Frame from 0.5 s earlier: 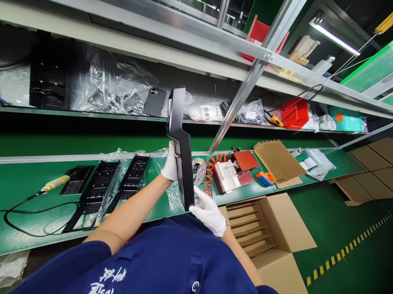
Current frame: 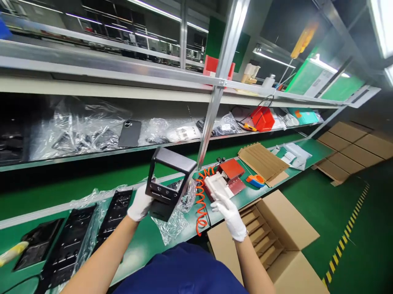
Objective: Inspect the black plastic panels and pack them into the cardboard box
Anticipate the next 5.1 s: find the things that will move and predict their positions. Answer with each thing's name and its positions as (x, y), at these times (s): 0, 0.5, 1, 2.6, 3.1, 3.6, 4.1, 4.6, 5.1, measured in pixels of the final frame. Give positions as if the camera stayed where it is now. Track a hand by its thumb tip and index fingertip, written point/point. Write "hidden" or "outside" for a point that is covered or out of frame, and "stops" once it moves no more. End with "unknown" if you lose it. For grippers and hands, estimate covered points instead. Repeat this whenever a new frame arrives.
black plastic panel: (169, 184) (188, 196) (203, 193) (198, 226) (217, 260) (217, 266) (215, 263) (209, 263) (209, 261)
clear plastic bag: (170, 222) (170, 222) (170, 222) (170, 222) (160, 231) (165, 241) (170, 252) (167, 245) (169, 247)
left hand: (160, 186)/(157, 190) (173, 201)/(163, 201) (166, 190)/(161, 176) (177, 242)/(175, 231) (176, 237)/(173, 240) unknown
right hand: (215, 206)/(213, 193) (223, 205)/(225, 185) (250, 195)/(252, 195) (233, 249)/(237, 247) (253, 286)/(255, 283) (248, 286)/(251, 284) (246, 279)/(249, 280) (235, 277)/(238, 279) (236, 278)/(239, 279)

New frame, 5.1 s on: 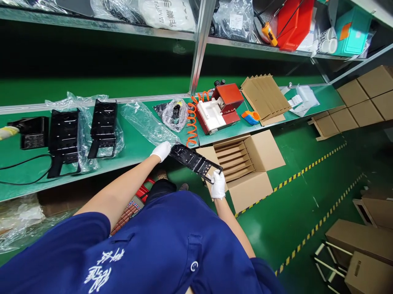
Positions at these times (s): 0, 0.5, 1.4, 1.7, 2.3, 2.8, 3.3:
black plastic panel: (195, 162) (197, 161) (188, 157) (183, 149) (178, 152) (175, 153) (195, 131)
clear plastic bag: (148, 125) (148, 124) (159, 146) (161, 138) (177, 151) (175, 154) (194, 134)
right hand: (214, 172)/(216, 173) (215, 171)/(217, 173) (206, 167)/(210, 169) (203, 163)/(206, 167) (189, 157)/(188, 158) unknown

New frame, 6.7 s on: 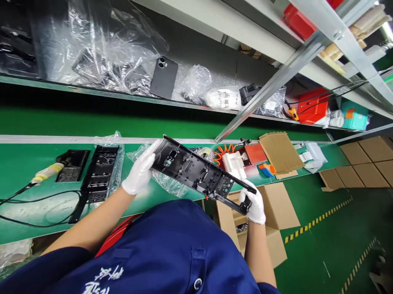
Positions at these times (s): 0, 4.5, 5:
right hand: (245, 190)/(241, 180) (202, 154)/(200, 155) (215, 158)/(214, 161)

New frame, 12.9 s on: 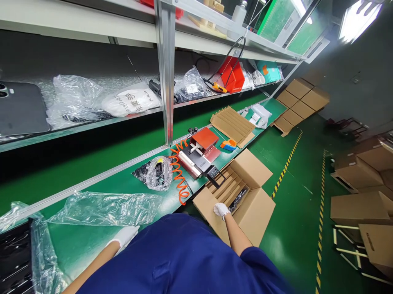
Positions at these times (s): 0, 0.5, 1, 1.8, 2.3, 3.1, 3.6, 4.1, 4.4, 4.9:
black plastic panel: (203, 165) (204, 166) (221, 172) (79, 128) (85, 116) (99, 115) (100, 116) (75, 98) (96, 102) (98, 99)

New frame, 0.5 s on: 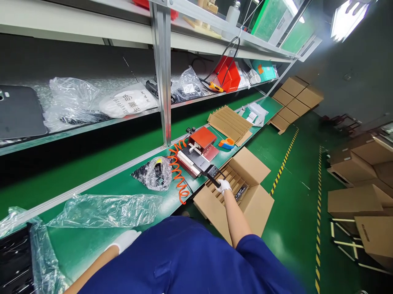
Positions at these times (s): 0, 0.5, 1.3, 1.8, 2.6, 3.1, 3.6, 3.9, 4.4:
black plastic panel: (203, 165) (219, 170) (78, 129) (84, 118) (98, 116) (99, 117) (74, 100) (94, 103) (96, 100)
right hand: (220, 177)/(220, 179) (245, 177)/(244, 173) (123, 193)/(130, 169) (148, 169)/(144, 166) (145, 166)/(148, 165) (143, 164)/(145, 160) (135, 164)/(148, 158) (137, 162)/(149, 159) (139, 164)/(149, 160)

